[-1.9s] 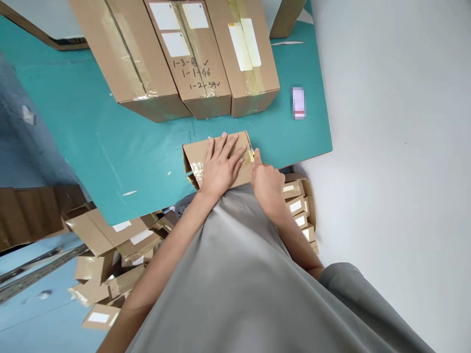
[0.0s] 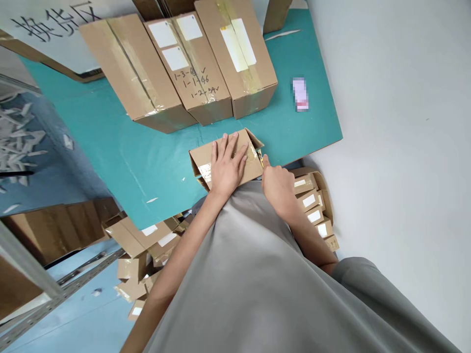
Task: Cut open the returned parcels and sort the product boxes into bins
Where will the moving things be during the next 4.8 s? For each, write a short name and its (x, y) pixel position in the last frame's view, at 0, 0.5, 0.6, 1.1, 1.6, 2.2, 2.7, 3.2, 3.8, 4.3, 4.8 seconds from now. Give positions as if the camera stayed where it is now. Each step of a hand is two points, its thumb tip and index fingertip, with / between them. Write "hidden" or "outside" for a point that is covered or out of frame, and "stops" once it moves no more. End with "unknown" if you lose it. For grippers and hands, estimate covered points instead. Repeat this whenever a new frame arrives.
plain taped cardboard parcel: (226, 160) (230, 161) (230, 160) (235, 160) (249, 151) (204, 157) (205, 166) (203, 165) (201, 167) (198, 163) (203, 166)
yellow and black utility knife: (262, 161) (283, 146) (286, 144) (277, 148) (278, 153) stops
left hand: (248, 158)/(249, 142) (243, 155)/(246, 145) (238, 154)/(241, 145) (171, 171)/(171, 168) (205, 161)/(213, 165) (147, 174)/(153, 174) (161, 176)/(168, 181) unknown

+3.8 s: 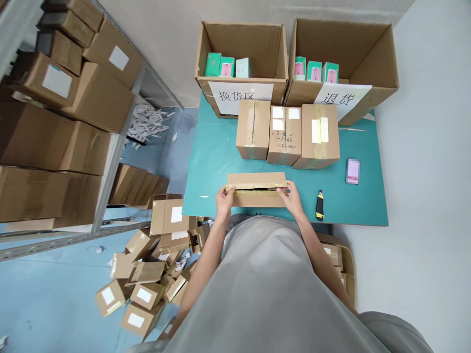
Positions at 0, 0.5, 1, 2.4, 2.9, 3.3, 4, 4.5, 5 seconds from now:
plain taped cardboard parcel: (256, 190) (256, 187) (257, 191) (255, 191) (259, 200) stops
green and pink product box: hidden (257, 189) (257, 189) (257, 190) (256, 182) (259, 170) (267, 168) (269, 168) (237, 161)
left hand: (233, 184)/(233, 185) (238, 200)/(230, 186) (248, 218)/(254, 199) (250, 195)/(252, 181) (251, 196)/(242, 179) (244, 186)/(244, 184) (247, 193)/(246, 184) (255, 194)/(253, 193) (194, 150)/(197, 141)
right hand: (277, 188)/(281, 182) (268, 190)/(277, 171) (267, 191)/(273, 172) (264, 190)/(264, 187) (273, 186)/(268, 168) (263, 144)/(260, 142) (264, 143)/(268, 139) (273, 147)/(274, 143) (261, 176)/(269, 177)

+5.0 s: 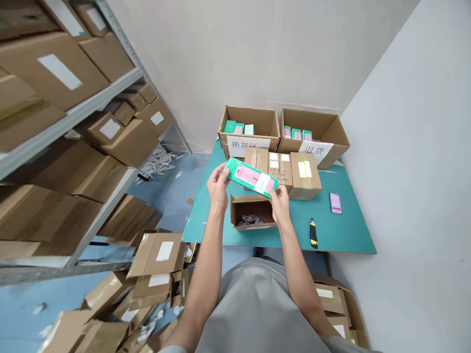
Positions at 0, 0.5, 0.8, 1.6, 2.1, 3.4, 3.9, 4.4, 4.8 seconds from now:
green and pink product box: (251, 178) (235, 200) (224, 232) (229, 252) (229, 254) (224, 251) (218, 252) (226, 249) (226, 253)
left hand: (227, 170)/(226, 166) (207, 196)/(214, 183) (202, 225)/(216, 216) (223, 240)/(210, 226) (207, 238)/(214, 225) (206, 239)/(211, 227) (207, 235)/(199, 225) (203, 236)/(214, 225) (209, 236)/(210, 228)
right hand: (266, 188)/(271, 191) (248, 219)/(241, 219) (239, 254)/(223, 258) (231, 290)/(243, 261) (248, 280)/(246, 268) (244, 270)/(241, 270) (221, 292)/(231, 266) (247, 269)/(246, 264) (247, 270)/(246, 262)

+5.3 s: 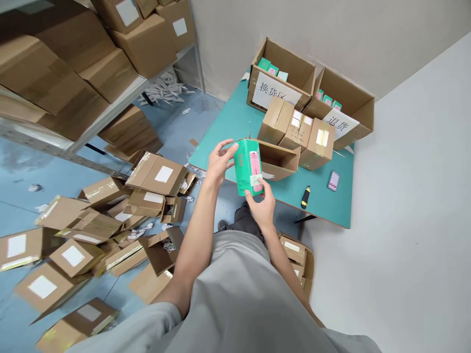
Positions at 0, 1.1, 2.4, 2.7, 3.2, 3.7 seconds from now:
green and pink product box: (248, 168) (249, 174) (242, 188) (250, 186) (278, 151) (295, 132)
left hand: (238, 144)/(233, 142) (248, 151)/(251, 150) (244, 162)/(242, 164) (248, 166)/(244, 162) (276, 156)/(268, 147) (295, 139)/(283, 135)
right hand: (248, 191)/(256, 179) (242, 200)/(252, 184) (249, 197)/(246, 197) (258, 196)/(254, 195) (282, 166)/(277, 161) (301, 143)/(299, 139)

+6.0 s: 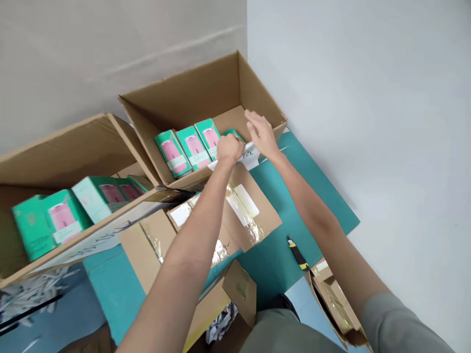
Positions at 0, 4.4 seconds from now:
left hand: (239, 139)/(237, 142) outside
right hand: (251, 127)/(247, 119) outside

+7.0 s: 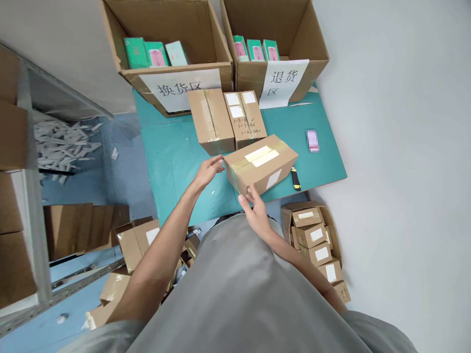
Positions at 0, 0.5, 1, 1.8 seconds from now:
cardboard parcel with white label under yellow tape: (261, 165) (248, 174) (229, 177) (225, 179)
left hand: (223, 161)/(224, 155) (219, 192)/(221, 183) (207, 206)/(207, 196) (188, 204)/(192, 198)
right hand: (238, 196)/(246, 179) (277, 174)/(276, 169) (253, 194)/(253, 186) (260, 181)/(258, 182)

